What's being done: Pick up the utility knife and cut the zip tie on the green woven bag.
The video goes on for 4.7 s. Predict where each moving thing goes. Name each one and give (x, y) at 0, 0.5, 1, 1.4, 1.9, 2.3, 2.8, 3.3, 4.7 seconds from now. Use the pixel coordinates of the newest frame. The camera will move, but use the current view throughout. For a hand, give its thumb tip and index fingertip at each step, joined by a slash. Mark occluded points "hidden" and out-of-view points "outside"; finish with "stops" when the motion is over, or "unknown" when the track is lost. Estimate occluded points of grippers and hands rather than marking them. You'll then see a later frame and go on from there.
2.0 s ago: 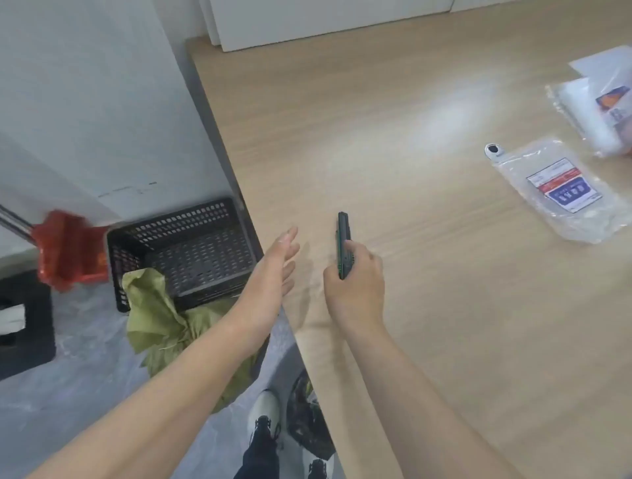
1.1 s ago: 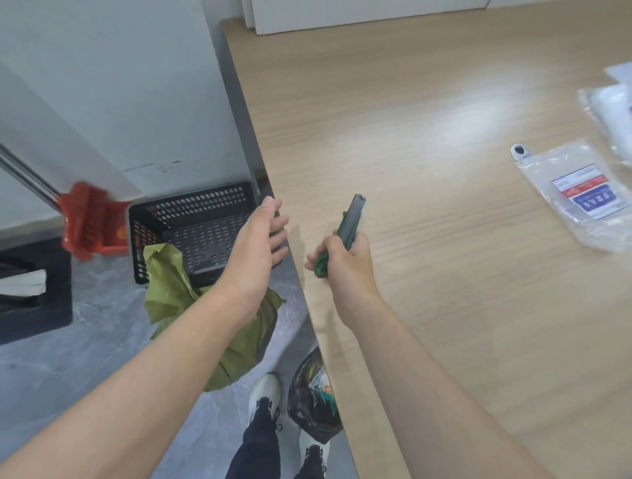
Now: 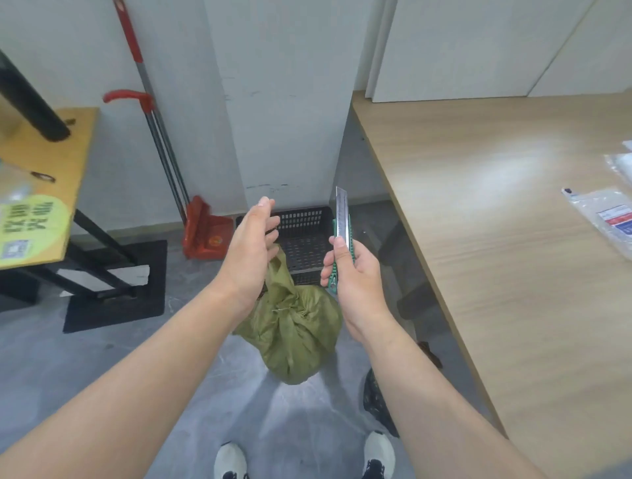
green and black utility knife: (341, 240) (318, 262) (312, 291) (303, 308) stops
white zip tie: hidden (282, 311) (282, 311) (282, 311) (284, 312) (287, 308) (284, 295) stops
left hand: (265, 200)/(272, 201) (247, 227)/(258, 228) (270, 267)/(280, 265) (265, 290)/(278, 292) (279, 314)/(282, 311) (284, 309)/(283, 310) (285, 295)/(283, 296) (286, 299)/(284, 293) (288, 300)/(284, 289)
right hand: (337, 239)/(327, 250) (323, 259)/(311, 270) (313, 292)/(307, 289) (309, 306)/(299, 305) (312, 304)/(301, 305) (305, 299)/(298, 304) (300, 312)/(304, 305) stops

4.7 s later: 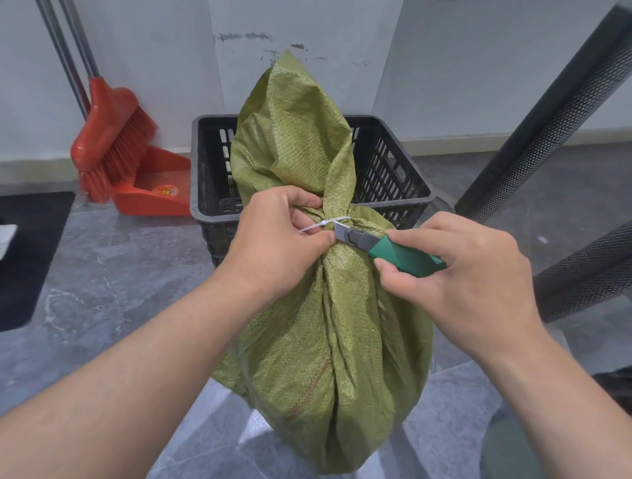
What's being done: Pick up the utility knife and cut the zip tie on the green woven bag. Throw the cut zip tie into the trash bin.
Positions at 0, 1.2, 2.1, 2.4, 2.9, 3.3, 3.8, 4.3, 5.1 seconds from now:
green and black utility knife: (391, 251) (385, 242) (459, 219) (408, 229) (403, 220) (401, 214) (470, 204) (524, 270) (451, 338)
green woven bag: (326, 301) (333, 302) (335, 317) (329, 311) (341, 315) (338, 297) stops
white zip tie: (325, 223) (334, 219) (322, 233) (318, 238) (358, 244) (370, 208) (392, 146) (491, 259) (462, 319)
left hand: (337, 232)/(323, 202) (343, 237)/(332, 244) (308, 272)/(299, 288) (328, 245)/(318, 259) (355, 249)/(360, 241) (293, 210)/(296, 211) (369, 153)/(383, 147) (495, 274)/(497, 279) (458, 344)/(466, 343)
right hand: (381, 266)/(387, 241) (372, 245)/(395, 243) (443, 207)/(457, 233) (398, 217)/(415, 245) (393, 207)/(409, 238) (388, 234)/(396, 231) (457, 190)/(467, 231) (504, 277)/(529, 263) (442, 346)/(447, 352)

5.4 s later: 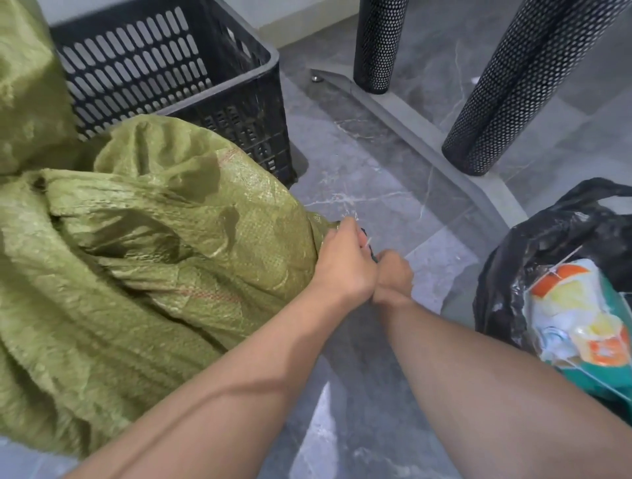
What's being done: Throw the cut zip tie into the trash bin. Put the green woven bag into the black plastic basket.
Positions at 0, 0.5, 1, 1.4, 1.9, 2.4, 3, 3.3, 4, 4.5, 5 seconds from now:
green woven bag: (128, 257) (128, 257) (128, 257) (128, 257) (128, 257) (128, 257) (128, 257) (128, 257) (128, 257) (73, 209) outside
white zip tie: (355, 219) (354, 197) (337, 177) hidden hidden outside hidden hidden hidden hidden hidden
left hand: (357, 247)/(364, 242) (345, 213)/(352, 208) (311, 191)/(297, 188) unknown
right hand: (368, 262)/(374, 268) (382, 206)/(354, 219) (357, 172)/(343, 174) unknown

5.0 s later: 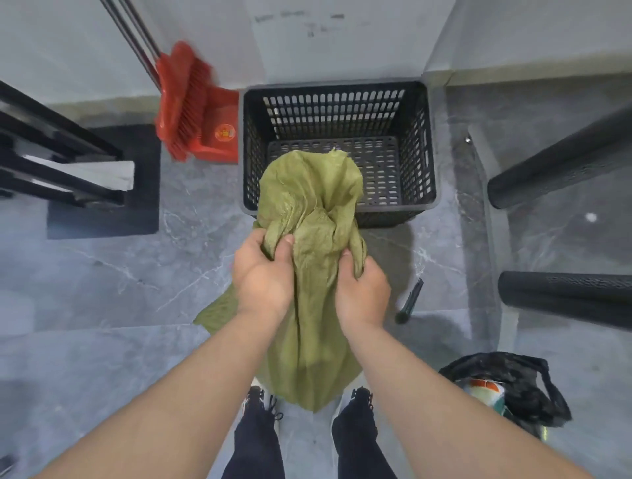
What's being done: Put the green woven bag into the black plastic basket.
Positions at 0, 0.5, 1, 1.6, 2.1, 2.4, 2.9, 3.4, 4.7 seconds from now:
green woven bag: (308, 281) (320, 243) (317, 217) (320, 206) (335, 204) (339, 199) (322, 176) (319, 185) (338, 114)
left hand: (287, 233)/(287, 238) (291, 100)/(293, 79) (326, 77)/(317, 65) (343, 90)/(332, 72) (339, 112)/(322, 70) (320, 77)/(292, 90) (271, 126)/(239, 119) (237, 200)/(211, 158) outside/(263, 16)
right hand: (350, 252)/(345, 274) (359, 134)/(358, 147) (360, 82)/(361, 100) (361, 94)/(354, 87) (362, 67)/(358, 69) (350, 51)/(346, 63) (377, 123)/(386, 142) (399, 152)/(438, 181) (456, 59)/(458, 56)

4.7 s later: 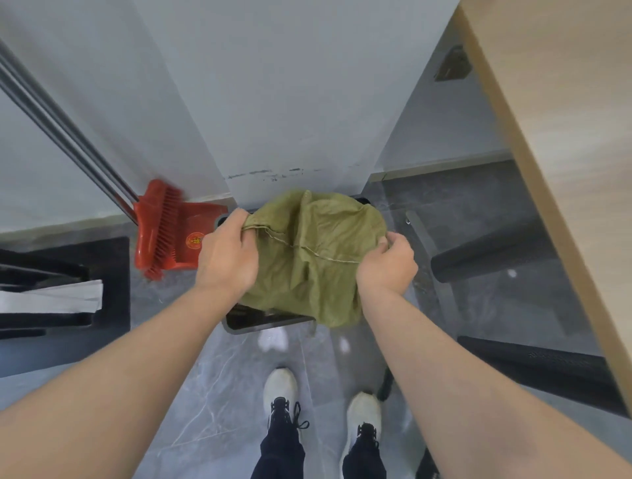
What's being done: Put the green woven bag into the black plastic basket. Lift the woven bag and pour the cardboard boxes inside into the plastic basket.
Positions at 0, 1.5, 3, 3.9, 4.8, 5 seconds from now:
green woven bag: (308, 257) (355, 243) hidden hidden hidden hidden
left hand: (243, 225)/(253, 237) (205, 130)/(224, 168) unknown
right hand: (393, 243)/(393, 233) (472, 137)/(476, 116) unknown

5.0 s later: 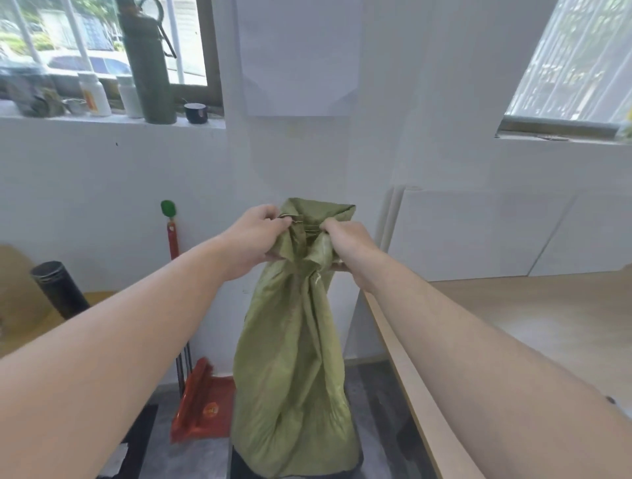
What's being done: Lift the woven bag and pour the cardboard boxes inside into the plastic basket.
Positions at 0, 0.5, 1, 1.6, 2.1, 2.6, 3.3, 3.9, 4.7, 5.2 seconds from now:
green woven bag: (294, 346) (285, 338) (281, 327) (305, 325) (291, 340) (284, 317) (315, 303) (322, 324) (327, 306) (341, 292)
left hand: (289, 219)/(288, 227) (276, 258)/(294, 217) (255, 231)/(302, 238) (284, 222)/(287, 136) (281, 248)/(284, 223) (266, 202)/(283, 210) (341, 248)/(315, 174) (316, 213)/(322, 209) (306, 205)/(312, 197) (311, 209)/(316, 170)
right hand: (324, 229)/(316, 235) (319, 257)/(297, 250) (316, 268)/(312, 227) (319, 238)/(341, 236) (288, 250)/(305, 231) (306, 263)/(322, 149) (358, 204)/(351, 202) (366, 201)/(360, 178) (356, 212)/(354, 188) (339, 204)/(343, 211)

